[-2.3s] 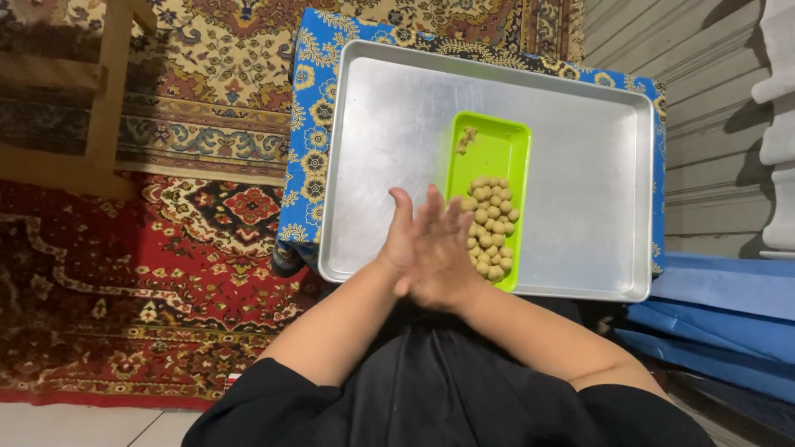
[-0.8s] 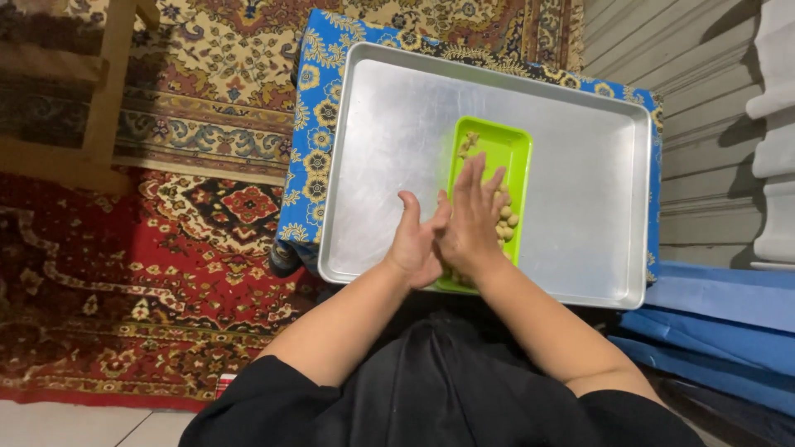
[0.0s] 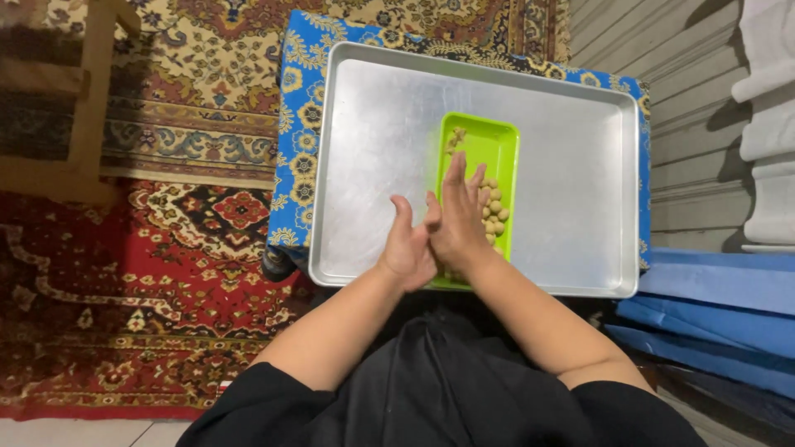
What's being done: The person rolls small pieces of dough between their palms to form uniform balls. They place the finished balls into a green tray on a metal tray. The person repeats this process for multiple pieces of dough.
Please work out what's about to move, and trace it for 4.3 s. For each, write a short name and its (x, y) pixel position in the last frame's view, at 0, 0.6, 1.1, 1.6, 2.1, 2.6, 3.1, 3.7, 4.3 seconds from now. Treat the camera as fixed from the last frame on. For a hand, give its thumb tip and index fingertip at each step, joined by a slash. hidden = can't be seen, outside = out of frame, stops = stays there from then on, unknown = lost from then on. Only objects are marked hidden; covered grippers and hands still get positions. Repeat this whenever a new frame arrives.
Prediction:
small tan piece of dough: (456, 139) (456, 139) (456, 139) (456, 139) (447, 141) (473, 133) (466, 145) (472, 137) hidden
left hand: (386, 193)/(448, 185) (373, 182)/(438, 186) (378, 183)/(420, 193) (394, 190)/(412, 193) (400, 197)/(418, 201) stops
right hand: (421, 218)/(451, 160) (402, 239)/(400, 186) (435, 238)/(432, 221) (451, 155)/(466, 128) (443, 149)/(449, 146) (473, 139)/(471, 134) (468, 156)/(480, 146) (471, 145)/(469, 138) (462, 158)/(454, 145)

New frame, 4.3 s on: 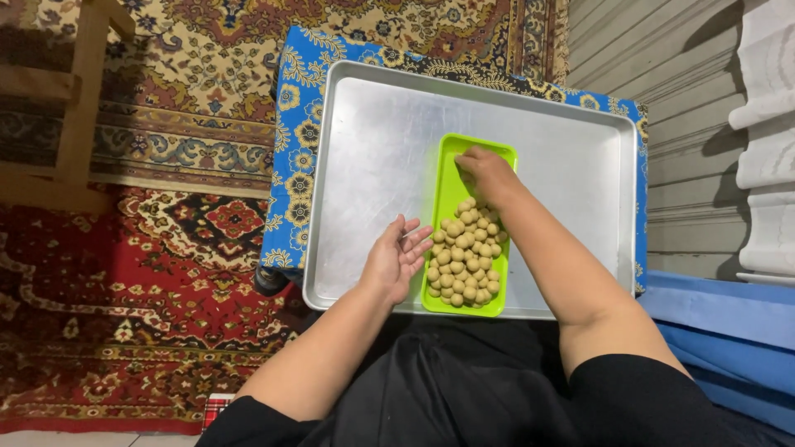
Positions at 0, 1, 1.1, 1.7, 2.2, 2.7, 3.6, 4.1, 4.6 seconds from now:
left hand: (400, 219)/(418, 222) (381, 204)/(412, 203) (382, 202)/(421, 200) (361, 222)/(418, 199) (386, 230)/(430, 186) (405, 250)/(451, 225) (364, 228)/(434, 204) (378, 220)/(447, 199) (391, 225)/(434, 197)
right hand: (462, 178)/(454, 164) (403, 249)/(402, 230) (398, 262)/(391, 245) (409, 260)/(414, 206) (398, 284)/(408, 217) (396, 287)/(429, 215) (409, 234)/(451, 181) (398, 261)/(448, 192) (413, 254)/(457, 186)

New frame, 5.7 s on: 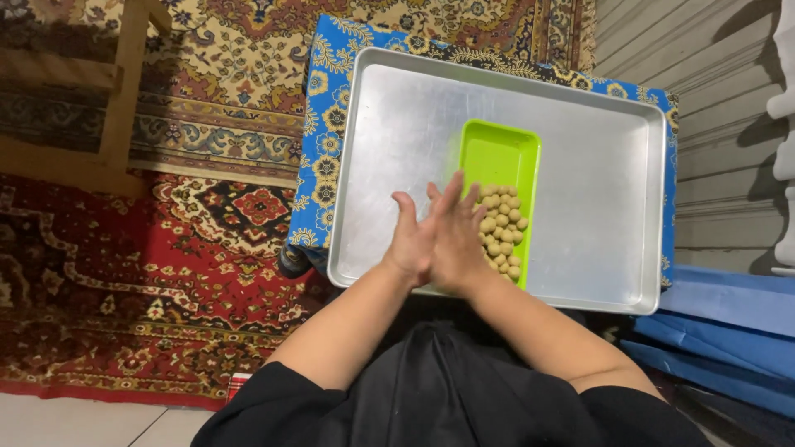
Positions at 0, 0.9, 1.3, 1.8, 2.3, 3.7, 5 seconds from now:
left hand: (393, 191)/(463, 178) (395, 188)/(465, 170) (392, 195)/(466, 181) (393, 187)/(458, 179) (382, 198)/(451, 195) (408, 195)/(443, 163) (399, 195)/(447, 160)
right hand: (413, 233)/(452, 170) (419, 229)/(444, 175) (420, 231)/(448, 174) (429, 223)/(473, 162) (433, 237)/(459, 160) (404, 273)/(432, 189) (407, 262)/(441, 185)

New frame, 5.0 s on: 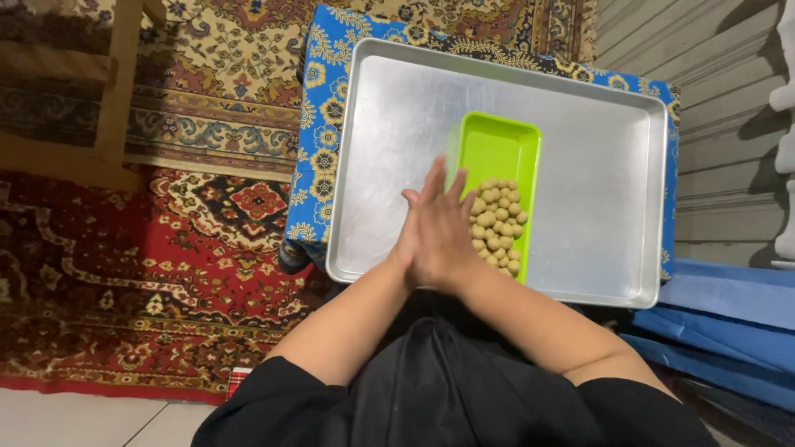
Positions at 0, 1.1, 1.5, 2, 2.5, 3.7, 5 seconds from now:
green plastic tray: (493, 202) (493, 202) (493, 202) (493, 202) (493, 202) (500, 204) (584, 192)
left hand: (399, 189)/(448, 153) (393, 186)/(464, 173) (395, 189)/(453, 172) (392, 180)/(454, 168) (384, 185)/(431, 193) (463, 202)/(473, 210) (322, 179)/(327, 174)
right hand: (408, 257)/(442, 179) (423, 244)/(450, 173) (419, 235)/(443, 177) (435, 222)/(459, 164) (422, 252)/(420, 238) (531, 219)/(531, 214) (465, 245)/(478, 206)

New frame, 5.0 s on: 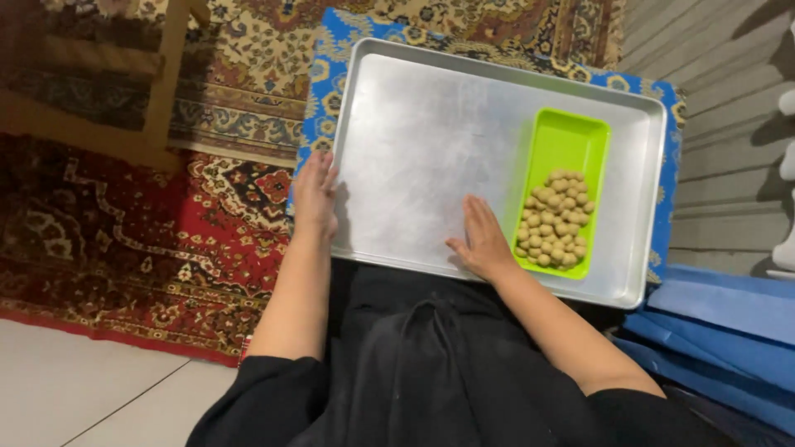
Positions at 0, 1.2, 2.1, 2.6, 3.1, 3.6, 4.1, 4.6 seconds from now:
left hand: (322, 154)/(331, 152) (309, 147)/(335, 153) (332, 158)/(345, 156) (343, 162)/(349, 162) (348, 161)/(354, 161) (354, 160)/(356, 159) (352, 162)/(353, 160) (368, 170)/(378, 166)
right hand: (451, 235)/(468, 200) (376, 242)/(368, 235) (564, 205)/(557, 184) (533, 204)/(544, 178) (451, 253)/(474, 194) (434, 212)/(447, 180) (485, 235)/(477, 223) (560, 211)/(572, 202)

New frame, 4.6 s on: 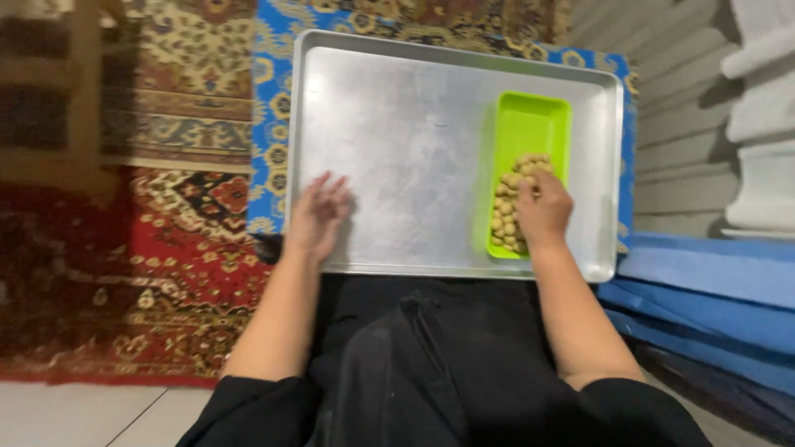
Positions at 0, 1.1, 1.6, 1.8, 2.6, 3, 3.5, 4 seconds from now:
small tan dough ball: (530, 184) hidden hidden hidden hidden hidden hidden (389, 238)
left hand: (320, 178)/(329, 171) (348, 175)/(394, 151) (364, 187)/(406, 167) (383, 200)/(414, 177) (373, 183)/(416, 181) (348, 225)/(396, 162) (342, 179)/(404, 182) (347, 175)/(415, 169)
right hand: (520, 182)/(530, 171) (365, 240)/(384, 174) (366, 257)/(386, 190) (379, 206)/(405, 162) (364, 233)/(380, 177) (369, 250)/(388, 179) (349, 275)/(374, 194) (373, 231)/(403, 172)

